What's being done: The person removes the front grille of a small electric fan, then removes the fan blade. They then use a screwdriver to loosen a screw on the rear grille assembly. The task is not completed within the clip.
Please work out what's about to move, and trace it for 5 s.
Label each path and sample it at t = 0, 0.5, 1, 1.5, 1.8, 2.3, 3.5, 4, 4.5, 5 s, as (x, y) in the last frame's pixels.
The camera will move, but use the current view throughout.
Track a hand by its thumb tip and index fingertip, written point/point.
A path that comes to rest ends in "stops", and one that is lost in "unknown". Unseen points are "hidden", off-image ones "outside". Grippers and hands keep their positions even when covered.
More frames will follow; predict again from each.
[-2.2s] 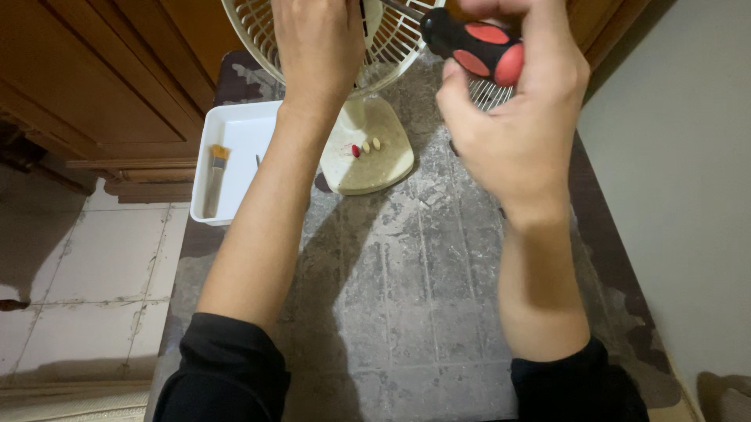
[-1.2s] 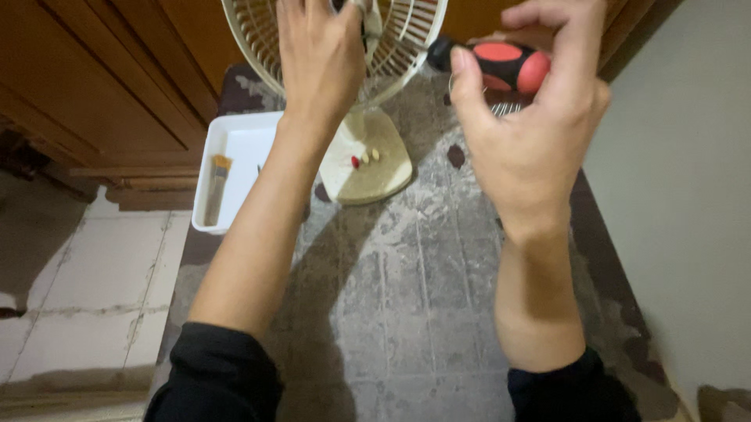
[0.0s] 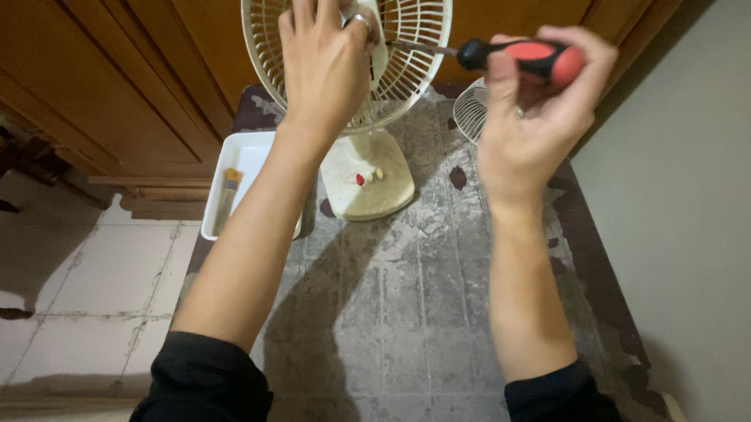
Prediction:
red and black screwdriver: (499, 56) (473, 67) (462, 74) (461, 73) (454, 84) (453, 87) (447, 92) (451, 91) (446, 112) (452, 89)
right hand: (499, 52)/(545, 34) (463, 71)/(520, 43) (446, 76)/(502, 59) (456, 75)/(490, 56) (455, 98)/(474, 79) (453, 102)/(475, 76) (443, 102)/(481, 64) (446, 95)/(489, 42) (432, 112)/(489, 47) (463, 80)/(515, 37)

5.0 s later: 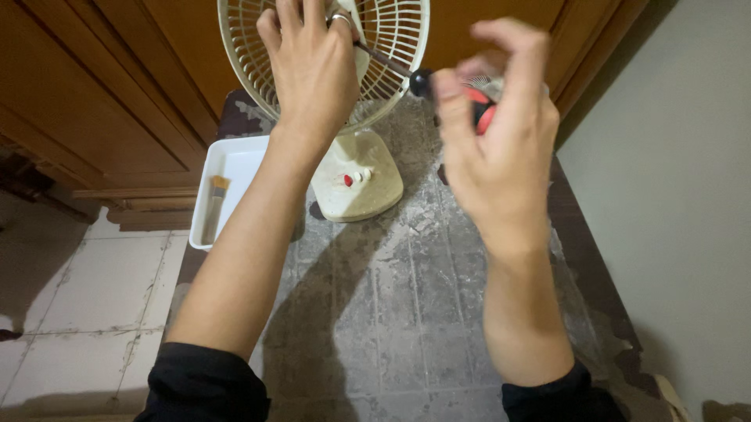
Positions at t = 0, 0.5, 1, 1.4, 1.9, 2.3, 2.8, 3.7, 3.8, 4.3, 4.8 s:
red and black screwdriver: (432, 89) (438, 84) (436, 86) (429, 90) (440, 92) (436, 91) (434, 98) (436, 96) (435, 95) (432, 101) (447, 100)
left hand: (330, 53)/(335, 42) (334, 51)/(339, 40) (331, 54)/(336, 43) (328, 55)/(335, 33) (334, 52)/(342, 41) (329, 52)/(339, 31) (332, 54)/(343, 35) (331, 54)/(343, 32) (331, 55)/(342, 36) (341, 52)/(345, 37) (340, 39)/(337, 23)
right hand: (442, 80)/(489, 37) (442, 96)/(474, 47) (441, 104)/(471, 61) (438, 97)/(468, 46) (434, 105)/(473, 46) (438, 110)/(461, 61) (428, 108)/(458, 71) (431, 101)/(465, 66) (431, 110)/(464, 75) (428, 107)/(464, 72) (452, 117)/(476, 94)

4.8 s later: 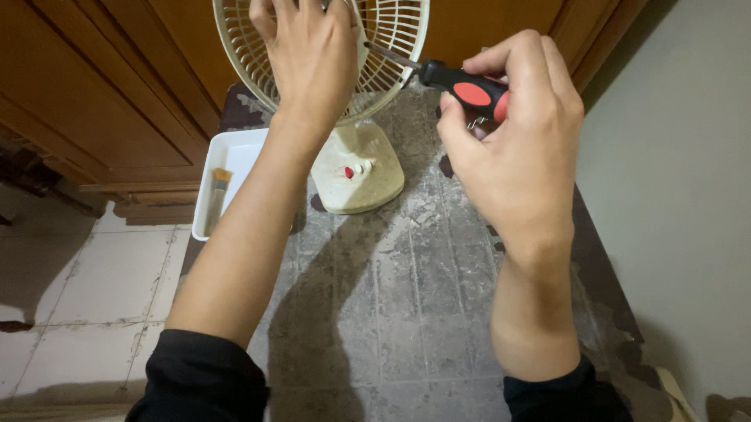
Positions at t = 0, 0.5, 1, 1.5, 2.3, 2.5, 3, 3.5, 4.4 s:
red and black screwdriver: (449, 82) (448, 82) (438, 122) (419, 140) (301, 206) (282, 203) (273, 204) (279, 210) (301, 207)
small white electric fan: (340, 109) (343, 106) (345, 111) (366, 144) stops
small metal screw: hidden hidden hidden (360, 117) (267, 210) (257, 209) hidden hidden hidden
left hand: (339, 22)/(336, 5) (353, 30)/(342, 9) (356, 37)/(349, 25) (351, 119)/(340, 109) (263, 214)/(257, 206) (252, 214)/(245, 207) (244, 225)/(234, 219) (239, 224)/(237, 219) (275, 227)/(271, 210)
right hand: (455, 100)/(480, 75) (431, 84)/(463, 52) (420, 83)/(419, 83) (370, 130)/(373, 122) (263, 218)/(276, 207) (253, 220)/(260, 205) (257, 222)/(263, 206) (269, 224)/(274, 213) (281, 218)/(285, 202)

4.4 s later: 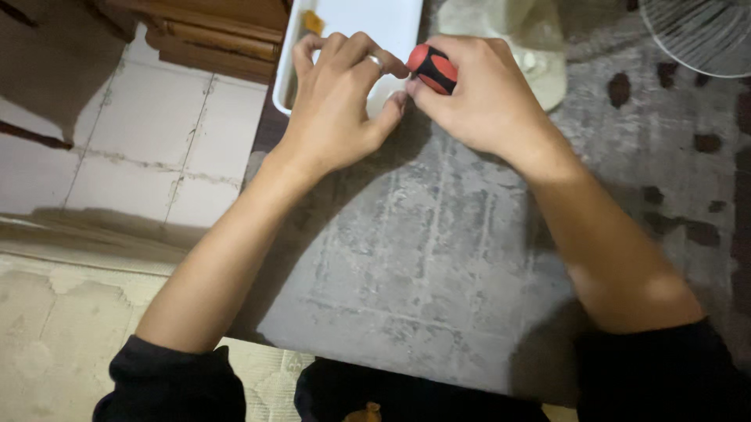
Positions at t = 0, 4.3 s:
red and black screwdriver: (444, 77) outside
right hand: (414, 88)/(422, 66) outside

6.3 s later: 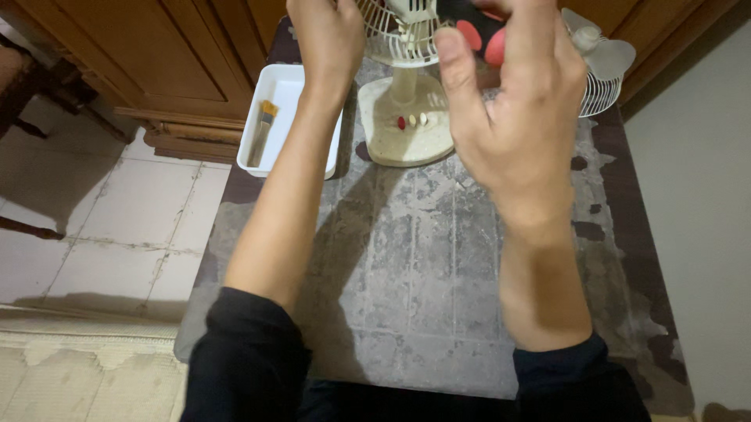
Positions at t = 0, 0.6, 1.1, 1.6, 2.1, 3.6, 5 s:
red and black screwdriver: (465, 23) (481, 1) (467, 4) (478, 17) (482, 19) (487, 7) (485, 30)
left hand: outside/(334, 1) outside outside outside outside outside outside
right hand: (465, 51)/(487, 13) (487, 23)/(507, 10) (469, 19)/(485, 17) (484, 44)/(495, 19) (489, 41)/(502, 22) (493, 19)/outside (491, 69)/(512, 38)

